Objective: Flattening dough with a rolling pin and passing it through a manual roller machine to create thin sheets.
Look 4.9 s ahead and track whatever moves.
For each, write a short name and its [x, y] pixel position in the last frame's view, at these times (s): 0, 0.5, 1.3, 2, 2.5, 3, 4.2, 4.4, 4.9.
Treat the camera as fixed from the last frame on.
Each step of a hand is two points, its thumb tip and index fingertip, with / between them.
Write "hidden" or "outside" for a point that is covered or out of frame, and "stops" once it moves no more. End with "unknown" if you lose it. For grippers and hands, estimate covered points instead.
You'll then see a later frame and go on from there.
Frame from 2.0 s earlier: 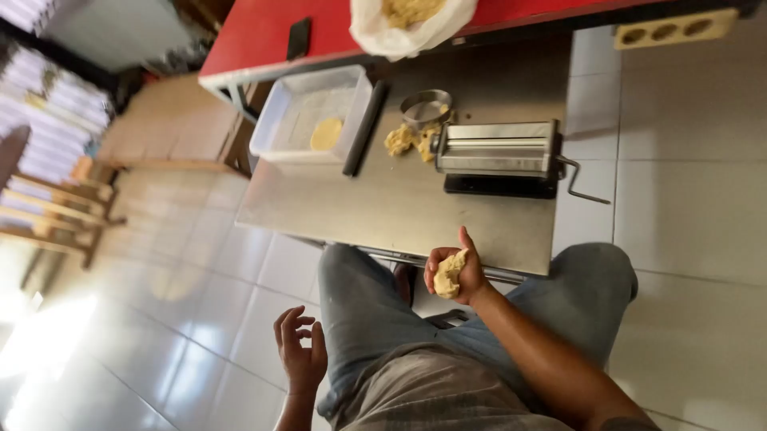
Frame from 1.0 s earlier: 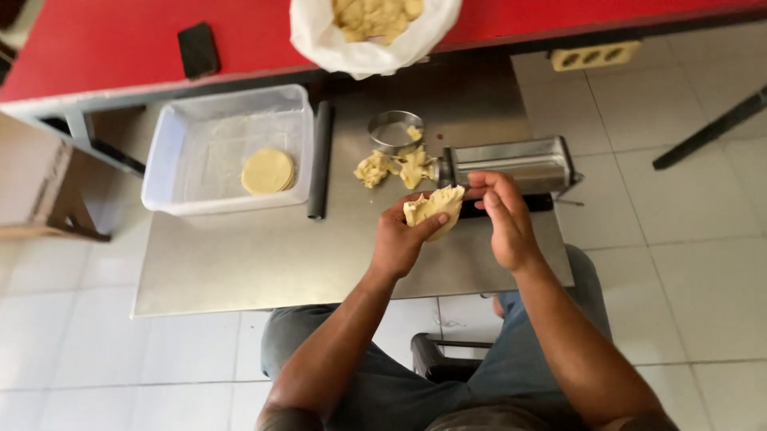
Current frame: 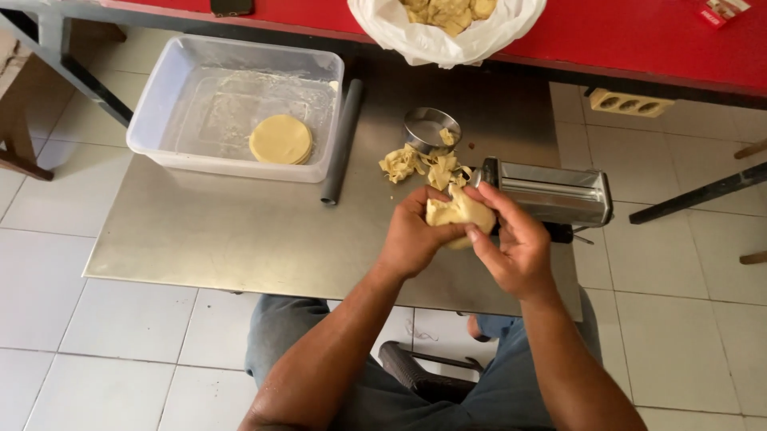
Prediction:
piece of yellow dough: [459, 215] [470, 216] [456, 196] [458, 200] [455, 197] [470, 188] [451, 212] [449, 215] [462, 218]
left hand: [472, 229]/[449, 202] [485, 240]/[467, 195] [466, 212]/[448, 202] [460, 212]/[445, 213] [455, 220]/[441, 198] [454, 217]/[445, 198] [454, 245]/[450, 189] [452, 215]/[448, 192] [471, 214]/[458, 214]
right hand: [466, 232]/[480, 185] [486, 208]/[494, 190] [533, 156]/[496, 161] [456, 220]/[463, 211] [452, 219]/[459, 214] [448, 224]/[460, 196] [479, 221]/[483, 236] [473, 227]/[476, 190] [490, 218]/[493, 175]

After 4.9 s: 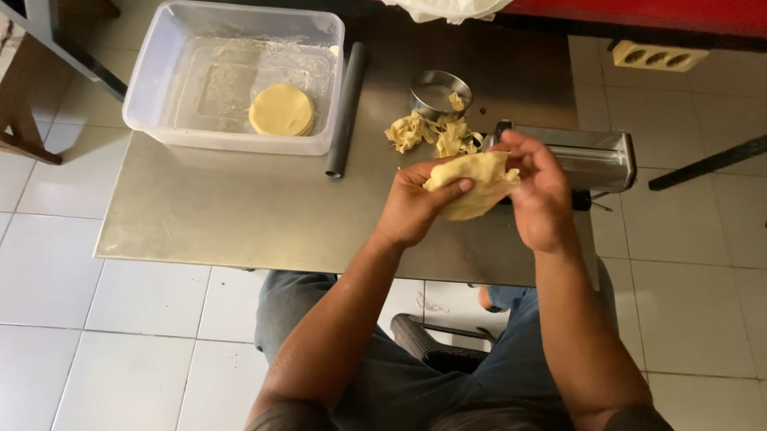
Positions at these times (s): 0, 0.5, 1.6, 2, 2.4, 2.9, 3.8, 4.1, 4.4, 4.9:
piece of yellow dough: [473, 184] [475, 183] [477, 167] [467, 190] [416, 220] stops
gray pipe rolling pin: [346, 109] [346, 109] [346, 109] [346, 109] [346, 109] [343, 102] [442, 223] [414, 225] [415, 215] [427, 223]
left hand: [485, 178]/[471, 178] [403, 143]/[446, 143] [467, 173]/[466, 151] [474, 205]/[461, 180] [312, 141]/[310, 143] [299, 105]/[304, 101] [372, 233]/[380, 202] [356, 242]/[352, 211] [380, 143]/[350, 105] [397, 200]/[366, 166]
right hand: [505, 182]/[508, 135] [519, 113]/[498, 153] [504, 123]/[500, 102] [435, 120]/[473, 152] [367, 192]/[369, 171] [343, 174]/[344, 154] [507, 235]/[501, 207] [478, 227]/[466, 195] [435, 155]/[438, 134] [435, 201]/[450, 161]

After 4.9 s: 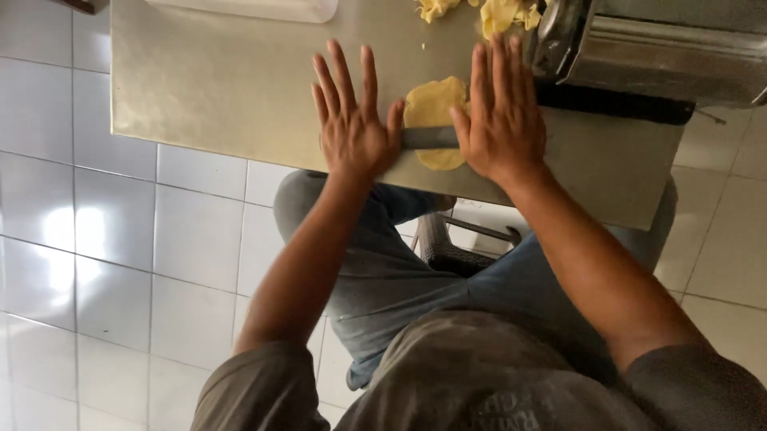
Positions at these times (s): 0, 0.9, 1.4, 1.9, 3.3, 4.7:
piece of yellow dough: [435, 121] [443, 128] [429, 137] [387, 110] stops
gray pipe rolling pin: [429, 138] [713, 127] [661, 134] [480, 170] [390, 113] [378, 72]
left hand: [403, 99]/[365, 48] [433, 108]/[407, 92] [429, 125]/[395, 75] [356, 102]/[340, 68] [353, 102]/[318, 56] [315, 52]/[304, 57]
right hand: [450, 104]/[478, 46] [589, 190]/[600, 204] [585, 193]/[593, 210] [515, 196]/[535, 169] [418, 107]/[435, 55] [416, 9]/[441, 0]

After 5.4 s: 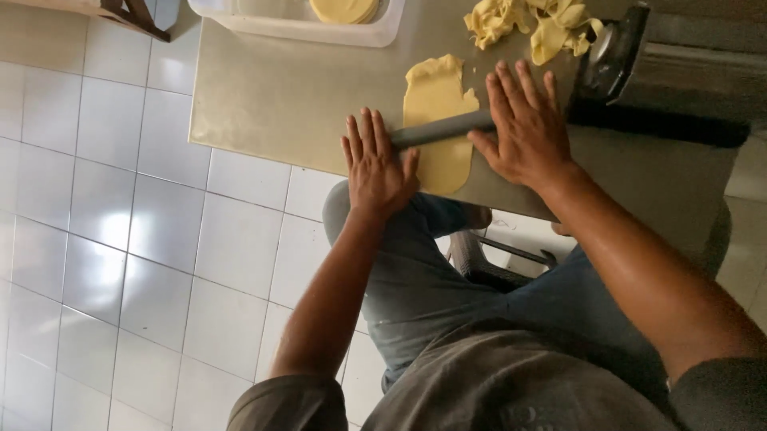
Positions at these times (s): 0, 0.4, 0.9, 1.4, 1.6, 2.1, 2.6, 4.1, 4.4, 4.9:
piece of yellow dough: [437, 125] [437, 125] [437, 125] [434, 133] [440, 141] [505, 142] [420, 98] [423, 111] stops
gray pipe rolling pin: [443, 128] [455, 164] [471, 204] [612, 117] [595, 126] [601, 124] [567, 140] [435, 172] [448, 193] [597, 156]
left hand: [416, 151]/[375, 114] [429, 220]/[393, 173] [383, 145]/[376, 130] [438, 93]/[442, 58] [434, 101]/[438, 82] [449, 116]/[465, 55] [413, 143]/[412, 137] [420, 172]/[399, 129] [412, 209]/[413, 177] [414, 51]/[396, 41]
right hand: [470, 134]/[489, 75] [504, 200]/[507, 151] [534, 218]/[539, 200] [609, 203]/[620, 204] [603, 204]/[620, 208] [607, 203]/[625, 208] [580, 209]/[604, 205] [460, 183]/[462, 139] [483, 203]/[475, 182] [585, 210]/[597, 230]

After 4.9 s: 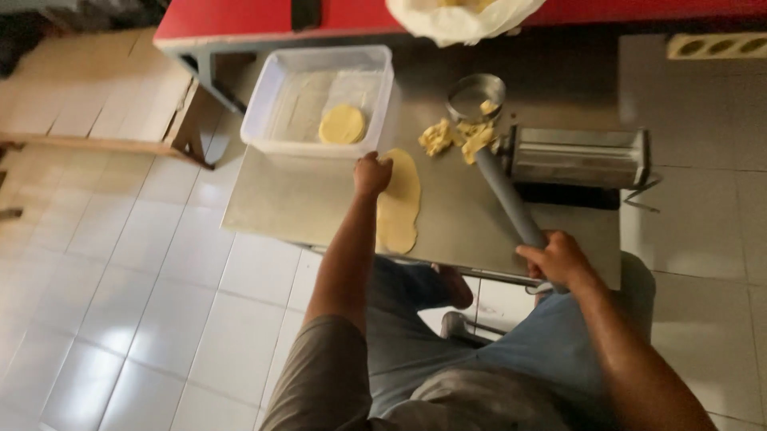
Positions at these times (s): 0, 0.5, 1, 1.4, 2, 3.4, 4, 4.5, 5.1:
piece of yellow dough: [398, 201] [397, 200] [397, 178] [407, 187] stops
gray pipe rolling pin: [515, 210] [518, 201] [516, 201] [442, 218] [406, 170] [419, 220] [424, 251] [414, 178] [402, 175]
left hand: [389, 157]/[377, 152] [388, 155]/[385, 147] [381, 124]/[375, 92] [399, 210]/[409, 171] [359, 157]/[361, 147] [402, 229]/[387, 199] [382, 264]/[387, 244] [366, 189]/[371, 177] [371, 123]/[353, 96]
right hand: [517, 250]/[530, 266] [525, 245]/[538, 255] [525, 244]/[536, 256] [474, 244]/[483, 227] [440, 163]/[440, 140] [433, 244]/[433, 207] [456, 257]/[449, 242] [450, 189]/[441, 171] [412, 128]/[421, 94]

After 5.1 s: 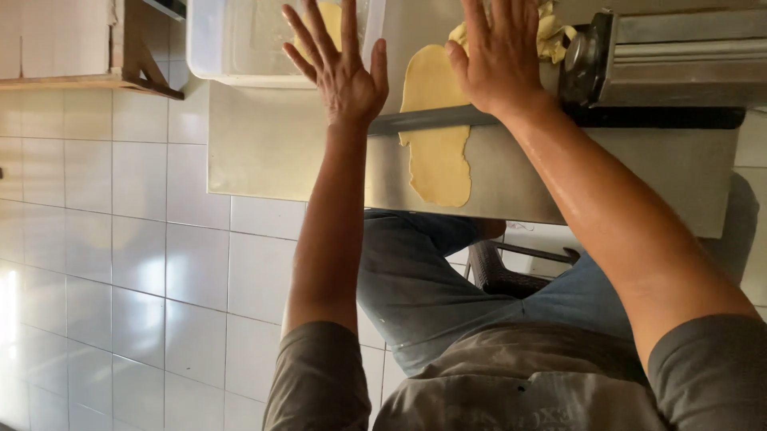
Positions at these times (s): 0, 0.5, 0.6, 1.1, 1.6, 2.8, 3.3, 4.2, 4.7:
piece of yellow dough: [435, 127] [435, 127] [435, 127] [435, 127] [435, 127] [435, 127] [435, 127] [419, 136] [445, 175]
gray pipe rolling pin: [434, 117] [432, 144] [436, 157] [447, 200] [450, 217] [435, 110] [436, 144] [558, 123] [565, 113]
left hand: [380, 39]/outside [407, 127]/[387, 91] [408, 152]/[390, 115] [416, 233]/[400, 193] [406, 217]/[401, 207] [378, 112]/[373, 89] [381, 181]/[381, 181] [423, 76]/[418, 58] [433, 133]/[430, 117]
right hand: [446, 43]/outside [446, 140]/[453, 89] [448, 166]/[459, 115] [476, 245]/[472, 200] [499, 230]/[482, 206] [459, 99]/[467, 52] [490, 183]/[485, 155] [575, 199]/[586, 191] [574, 197]/[593, 193]

